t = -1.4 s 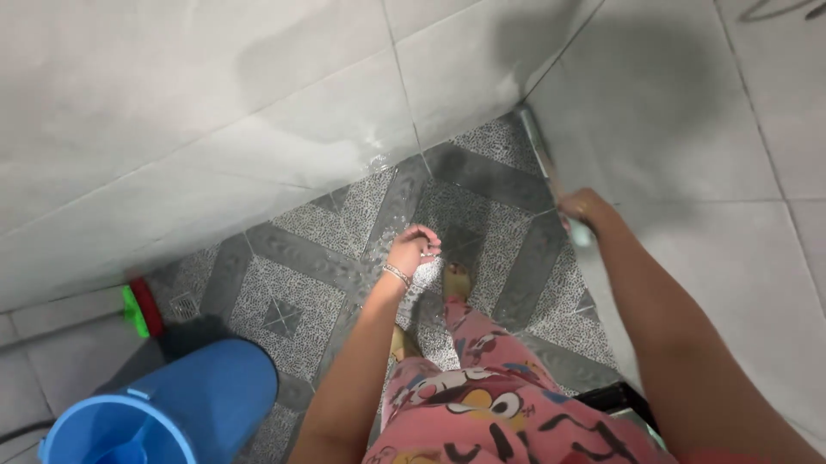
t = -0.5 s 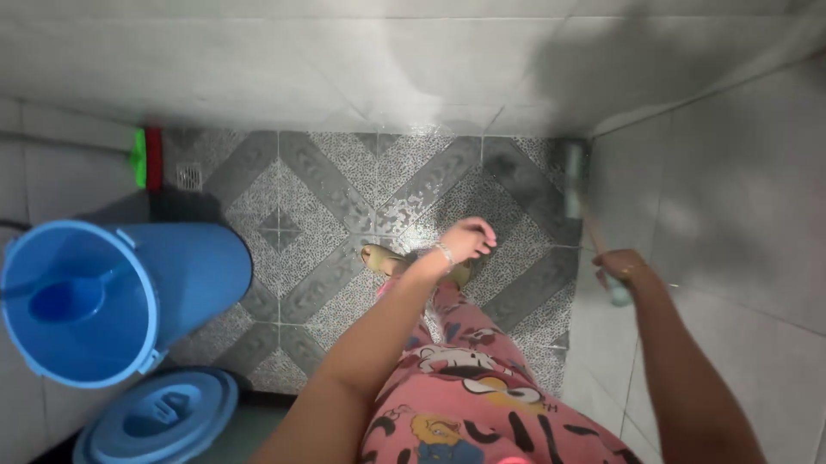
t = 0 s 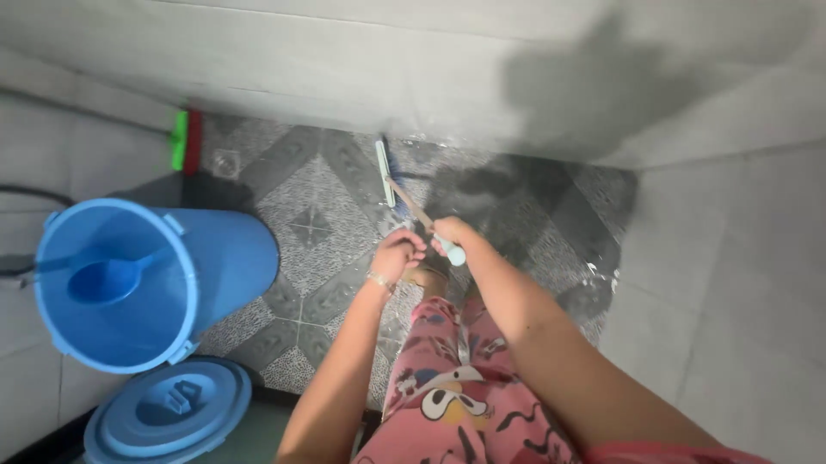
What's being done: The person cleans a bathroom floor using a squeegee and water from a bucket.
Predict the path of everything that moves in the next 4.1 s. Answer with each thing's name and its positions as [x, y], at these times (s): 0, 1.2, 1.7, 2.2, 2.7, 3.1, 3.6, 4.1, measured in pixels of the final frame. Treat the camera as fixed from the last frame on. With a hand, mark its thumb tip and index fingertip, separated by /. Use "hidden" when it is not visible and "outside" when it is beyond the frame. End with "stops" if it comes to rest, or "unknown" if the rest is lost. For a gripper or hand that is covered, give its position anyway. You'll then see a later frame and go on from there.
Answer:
mint-green squeegee brush with beige handle: [412, 206] [340, 163] [252, 160] [350, 273] [288, 211] [364, 282] [377, 251] [441, 322]
left hand: [415, 251]/[422, 241] [283, 256]/[281, 243] [300, 246]/[294, 238] [316, 283]/[308, 279] [339, 313]/[328, 311] [358, 328]/[347, 328] [433, 379]/[426, 379] [469, 396]/[462, 394]
right hand: [429, 228]/[430, 236] [375, 182]/[383, 191] [274, 159]/[281, 160] [364, 254]/[369, 252] [296, 182]/[302, 176] [369, 243]/[373, 238] [373, 221]/[379, 212] [444, 276]/[450, 273]

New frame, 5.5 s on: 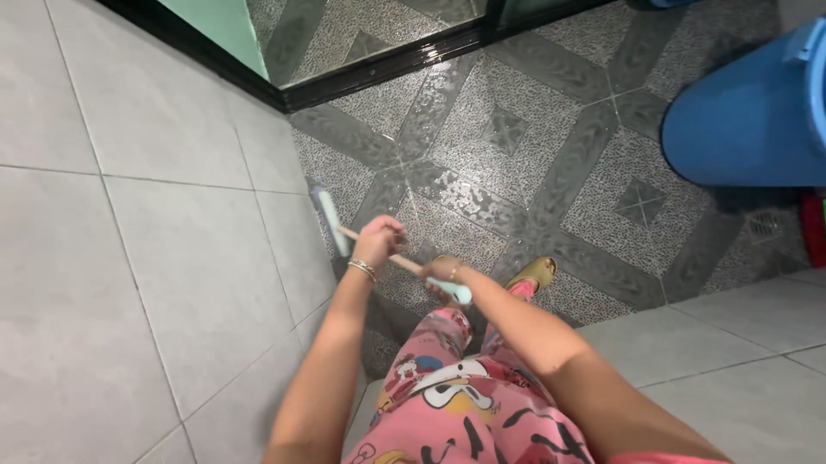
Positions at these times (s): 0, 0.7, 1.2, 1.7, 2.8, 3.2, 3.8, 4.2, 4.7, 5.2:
mint-green squeegee brush with beige handle: [398, 259] [543, 244] [495, 250] [657, 277] [825, 265] [764, 253] [699, 126] [703, 19] [670, 67] [678, 157]
left hand: [395, 239]/[400, 225] [446, 223]/[454, 212] [471, 216]/[477, 212] [623, 219]/[635, 217] [697, 221]/[708, 222] [683, 210]/[696, 208] [665, 93]/[675, 91] [645, 6]/[654, 5] outside outside
right hand: [419, 273]/[424, 278] [561, 294]/[557, 294] [517, 284]/[513, 277] [637, 316]/[631, 316] [808, 287]/[800, 291] [731, 286]/[731, 295] [690, 157]/[694, 163] [687, 59]/[680, 67] [663, 108]/[656, 119] [664, 184]/[650, 199]

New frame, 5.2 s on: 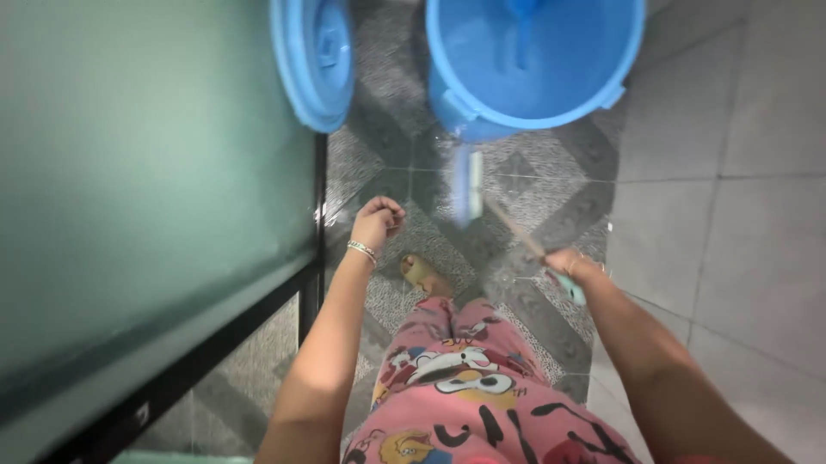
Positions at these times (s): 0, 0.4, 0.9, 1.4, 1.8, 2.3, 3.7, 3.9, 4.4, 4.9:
mint-green squeegee brush with beige handle: [514, 227] [480, 263] [597, 189] [681, 259] [666, 162] [646, 222] [442, 198] [452, 209] [485, 213] [554, 248]
left hand: [390, 218]/[394, 205] [463, 204]/[471, 195] [493, 208]/[502, 199] [629, 198]/[641, 194] [608, 202]/[616, 200] [599, 207]/[608, 203] [386, 217]/[391, 207] [386, 208]/[390, 200] [418, 219]/[423, 210] [544, 222]/[554, 216]
right hand: [536, 261]/[543, 272] [515, 311]/[511, 300] [612, 217]/[612, 216] [679, 309]/[678, 301] [656, 185]/[662, 198] [650, 267]/[652, 275] [478, 243]/[479, 233] [497, 260]/[501, 252] [526, 250]/[527, 243] [594, 274]/[583, 265]

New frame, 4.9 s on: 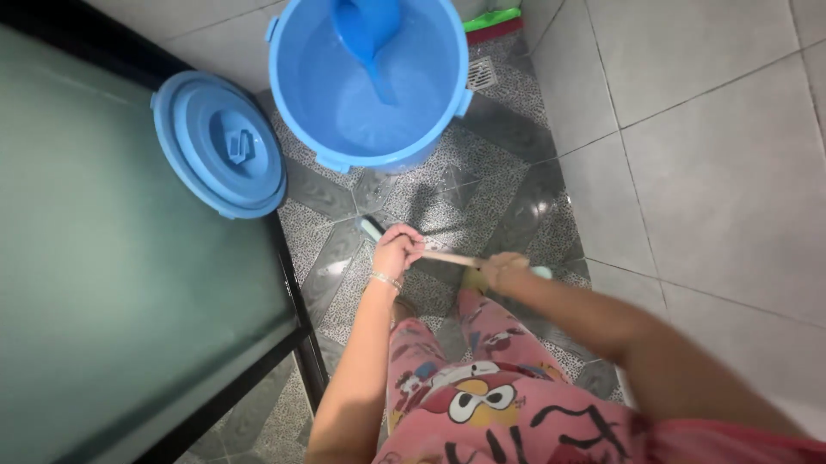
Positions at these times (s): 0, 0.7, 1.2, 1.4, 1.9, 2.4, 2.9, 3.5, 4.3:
mint-green squeegee brush with beige handle: [449, 258] [552, 159] [607, 251] [557, 203] [586, 210] [507, 185] [404, 300] [430, 270] [468, 329]
left hand: [408, 244]/[413, 235] [470, 218]/[477, 211] [494, 207]/[501, 200] [491, 210]/[498, 203] [498, 217]/[505, 213] [451, 238]/[460, 232] [359, 301]/[360, 293] [304, 325]/[305, 316] [346, 352]/[352, 340]
right hand: [491, 270]/[484, 264] [598, 211]/[594, 191] [639, 290]/[638, 290] [575, 245]/[577, 247] [611, 266]/[612, 265] [526, 225]/[530, 232] [443, 334]/[441, 319] [460, 302]/[462, 281] [490, 358]/[503, 345]

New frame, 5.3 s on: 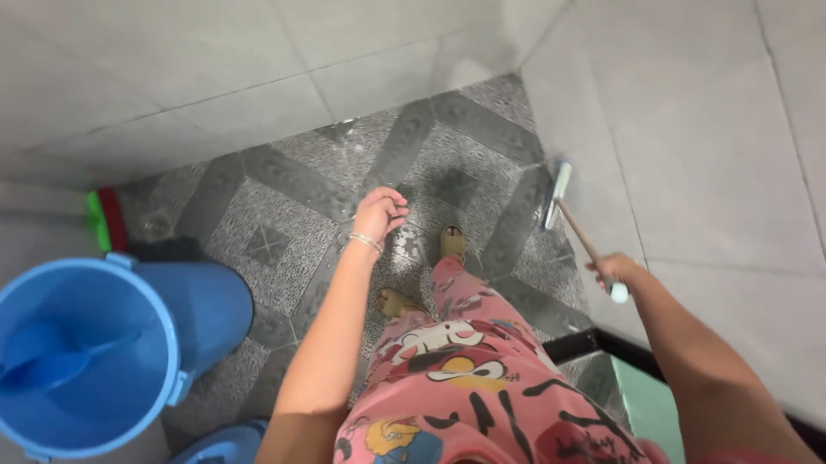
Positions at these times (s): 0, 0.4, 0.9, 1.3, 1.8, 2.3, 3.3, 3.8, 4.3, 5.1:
mint-green squeegee brush with beige handle: [578, 233] [570, 201] [415, 176] [555, 97] [343, 161] [362, 131] [215, 163] [142, 179] [298, 254] [432, 214]
left hand: [393, 210]/[399, 197] [418, 186]/[423, 176] [393, 175]/[397, 165] [411, 144]/[416, 135] [294, 169]/[295, 159] [228, 177]/[226, 165] [175, 249]/[167, 241] [172, 224]/[161, 219] [229, 246]/[217, 244] [494, 229]/[488, 238]
right hand: [584, 264]/[587, 272] [574, 238]/[572, 236] [440, 199]/[445, 203] [572, 127]/[578, 127] [361, 184]/[366, 186] [389, 148]/[398, 143] [251, 158]/[261, 155] [194, 163]/[195, 160] [267, 186]/[278, 194] [395, 207]/[387, 184]

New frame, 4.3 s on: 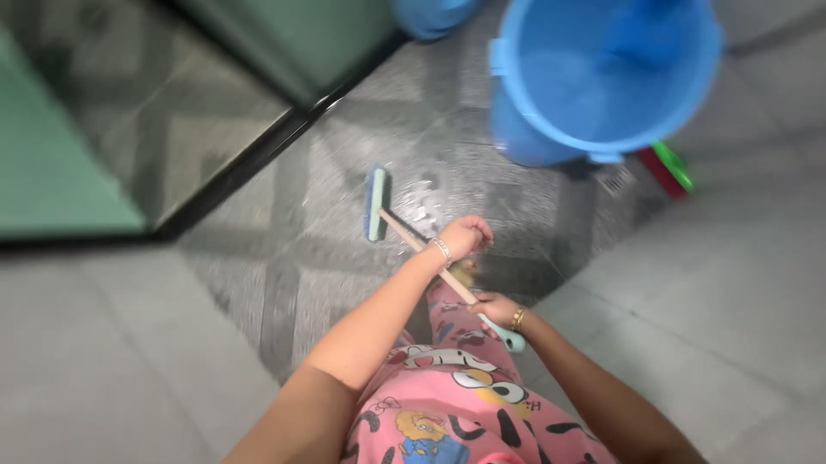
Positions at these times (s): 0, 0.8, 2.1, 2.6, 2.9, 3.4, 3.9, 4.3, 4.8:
mint-green squeegee brush with beige handle: [421, 249] [319, 330] [385, 307] [204, 352] [334, 283] [312, 281] [164, 300] [289, 257] [194, 211]
left hand: [479, 238]/[490, 237] [245, 347]/[247, 336] [246, 338]/[250, 327] [195, 384]/[195, 373] [225, 335]/[227, 324] [245, 271]/[248, 265] [94, 301]/[94, 288] [133, 248]/[136, 238] [140, 230]/[140, 220]
right hand: [470, 308]/[464, 299] [351, 327]/[369, 345] [393, 340]/[402, 344] [236, 363]/[240, 358] [367, 299]/[370, 307] [331, 321]/[331, 317] [178, 311]/[188, 310] [301, 285]/[301, 295] [208, 245]/[212, 247]

